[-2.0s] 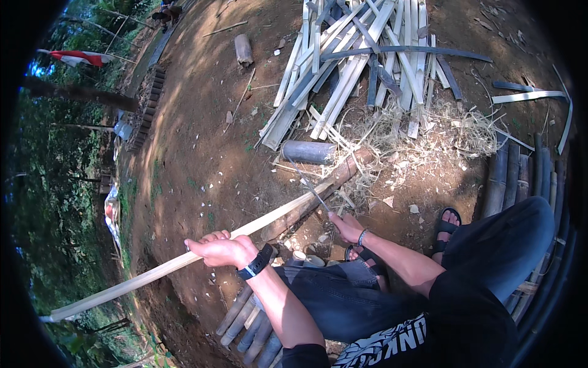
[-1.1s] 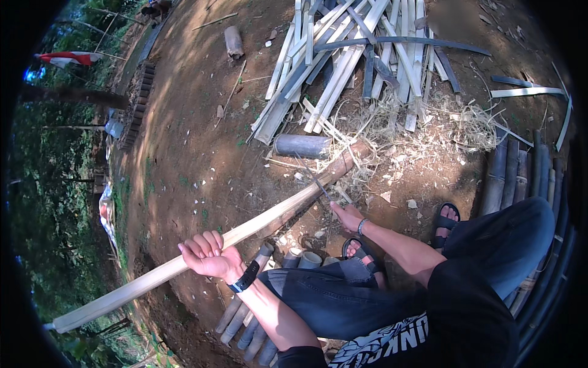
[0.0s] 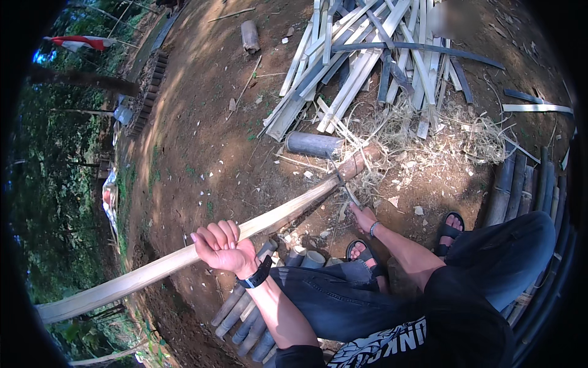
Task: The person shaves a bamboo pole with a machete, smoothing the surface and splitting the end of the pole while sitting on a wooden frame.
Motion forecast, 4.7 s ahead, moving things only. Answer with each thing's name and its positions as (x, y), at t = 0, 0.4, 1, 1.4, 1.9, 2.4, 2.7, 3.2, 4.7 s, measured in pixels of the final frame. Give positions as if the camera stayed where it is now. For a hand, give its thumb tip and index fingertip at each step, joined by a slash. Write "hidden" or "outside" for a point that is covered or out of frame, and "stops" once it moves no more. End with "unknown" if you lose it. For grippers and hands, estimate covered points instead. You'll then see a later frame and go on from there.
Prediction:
long split bamboo slat: (250, 226) (248, 225) (169, 234) (136, 246) (167, 259) (182, 280) (184, 291) (187, 300) (200, 305)
machete: (347, 189) (335, 191) (314, 189) (285, 180) (313, 200) (248, 226) (247, 240) (273, 216) (291, 219)
left hand: (189, 236)/(215, 249) (186, 231)/(210, 243) (136, 255)/(150, 220) (52, 232)/(79, 222) (47, 261)/(79, 250) (65, 307)/(92, 291) (81, 321)/(95, 299) (86, 335)/(108, 316) (108, 350)/(122, 334)
right hand: (350, 207)/(359, 228) (344, 211)/(350, 234) (345, 220)/(365, 216) (319, 241)/(341, 239) (323, 221)/(331, 248) (307, 264)/(325, 280) (292, 277)/(315, 297) (317, 251)/(334, 275) (316, 251)/(335, 277)

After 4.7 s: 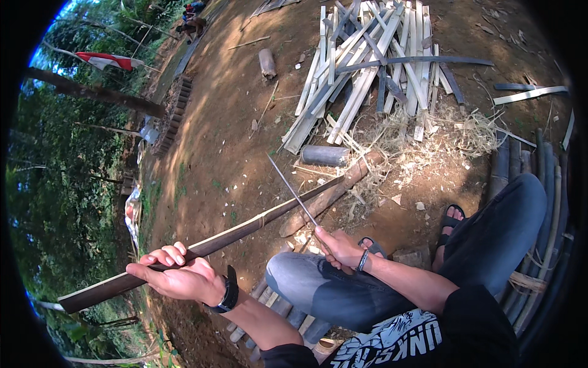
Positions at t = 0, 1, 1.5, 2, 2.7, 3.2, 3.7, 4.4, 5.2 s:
long split bamboo slat: (221, 241) (219, 246) (195, 242) (214, 231) (241, 231) (243, 239) (244, 249) (239, 242) (244, 240)
machete: (300, 201) (316, 205) (337, 154) (323, 173) (306, 206) (286, 222) (295, 224) (295, 225) (305, 205)
left hand: (129, 273)/(149, 257) (160, 283)/(190, 259) (149, 259)/(180, 234) (165, 252)/(194, 227) (162, 271)/(195, 251) (167, 283)/(196, 264) (175, 293)/(203, 270) (169, 281)/(199, 260) (168, 286)/(200, 263)
right hand: (320, 228)/(338, 255) (345, 239)/(366, 234) (381, 183)/(398, 168) (359, 207)/(370, 232) (339, 234)/(357, 258) (326, 249)/(345, 266) (337, 250)/(353, 266) (335, 258)/(347, 267) (343, 226)/(360, 248)

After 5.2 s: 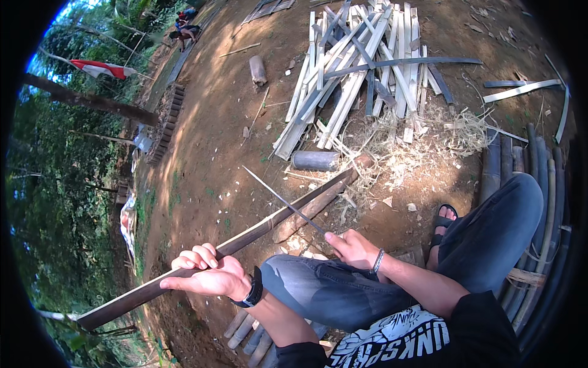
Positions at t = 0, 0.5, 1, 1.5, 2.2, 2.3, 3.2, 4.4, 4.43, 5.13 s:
machete: (294, 210) (330, 188) (296, 206) (318, 195) (345, 185) (344, 187) (333, 185) (334, 195) (330, 194) (319, 192)
left hand: (161, 289)/(191, 267) (164, 294)/(193, 274) (161, 289)/(188, 273) (156, 284)/(185, 268) (154, 280)/(179, 264) (154, 281)/(179, 264) (151, 272)/(175, 260) (149, 276)/(172, 261) (150, 274)/(172, 260) (163, 292)/(190, 272)
right hand: (332, 229)/(351, 251) (346, 209)/(354, 240) (323, 224)/(343, 248) (336, 214)/(356, 239) (351, 200)/(360, 225) (348, 200)/(359, 226) (348, 198)/(363, 218) (349, 202)/(365, 221) (349, 201)/(365, 220) (335, 216)/(352, 242)

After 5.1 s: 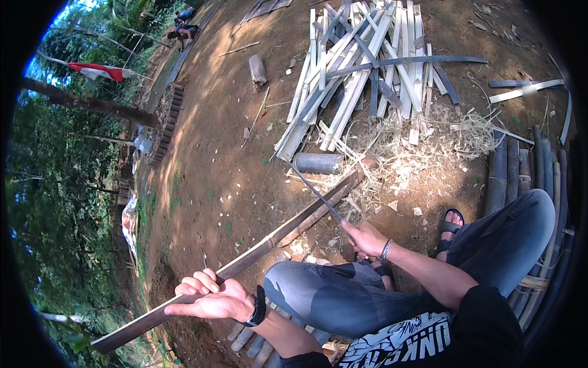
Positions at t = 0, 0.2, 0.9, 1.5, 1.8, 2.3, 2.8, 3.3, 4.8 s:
long split bamboo slat: (236, 266) (233, 263) (233, 261) (233, 259) (231, 259) (229, 256) stops
machete: (323, 200) (306, 212) (314, 206) (322, 199) (335, 194) (320, 198) (339, 186) (352, 183) (352, 182)
left hand: (164, 311)/(190, 290) (163, 310)/(191, 289) (159, 307)/(188, 288) (158, 305)/(184, 287) (155, 300)/(180, 284) (152, 297)/(178, 283) (152, 296)/(179, 285) (149, 291)/(173, 278) (152, 290)/(174, 278)
right hand: (340, 225)/(357, 251) (338, 233)/(356, 254) (339, 230)/(359, 251) (342, 221)/(355, 244) (342, 217)/(356, 244) (343, 215)/(363, 236) (347, 207)/(365, 230) (356, 197)/(369, 221) (361, 196)/(376, 217)

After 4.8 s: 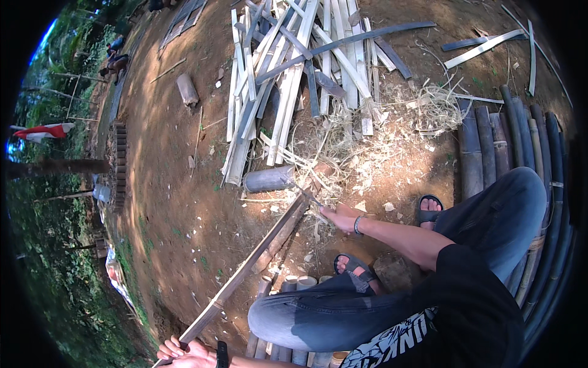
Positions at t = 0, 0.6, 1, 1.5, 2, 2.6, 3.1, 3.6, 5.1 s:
long split bamboo slat: (208, 313) (212, 312) (210, 312) (199, 324) (198, 341) (190, 331) (195, 324) (148, 356) (275, 60)
machete: (310, 197) (318, 193) (318, 188) (292, 221) (300, 225) (276, 235) (254, 236) (309, 139) outside
left hand: outside/(168, 355) (165, 356)/(157, 357) (162, 362)/(160, 355) outside/(170, 358) outside/(174, 358) (143, 363)/(159, 349) (138, 364)/(159, 349) outside/(120, 361) unknown
right hand: (322, 210)/(345, 226) (328, 204)/(347, 221) (327, 204)/(345, 222) (305, 249)/(330, 256) (315, 254)/(327, 256) (303, 265)/(315, 263) (295, 264)/(307, 261) (354, 175)/(370, 162) (277, 57)/(293, 51)

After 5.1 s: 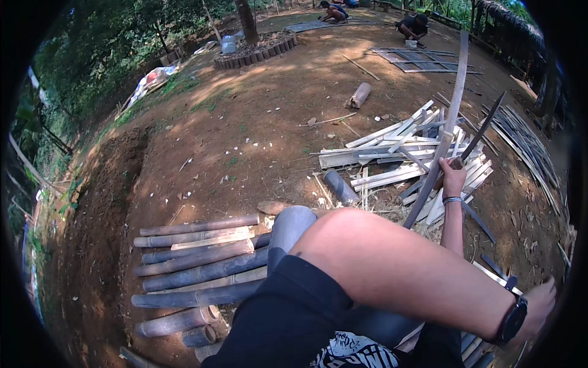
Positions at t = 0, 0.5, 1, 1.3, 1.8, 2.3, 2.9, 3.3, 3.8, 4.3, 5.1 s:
long split bamboo slat: (439, 158) (448, 187) (437, 177) (436, 177) (437, 164) (435, 167) (434, 170) (435, 174) (434, 178) (434, 183) (442, 194)
machete: (478, 136) (492, 145) (484, 144) (488, 148) (471, 154) (463, 161) (454, 165) (463, 163) (464, 165) (464, 159) (469, 165)
right hand: (441, 158)/(446, 164) (457, 160)/(458, 170) (450, 161)/(452, 167) (450, 157)/(451, 163) (440, 160)/(442, 166) (437, 163)/(438, 168) (439, 159)/(434, 160) (443, 159)/(439, 161) (446, 159)/(440, 160) (449, 157)/(440, 154) (457, 159)/(449, 156)

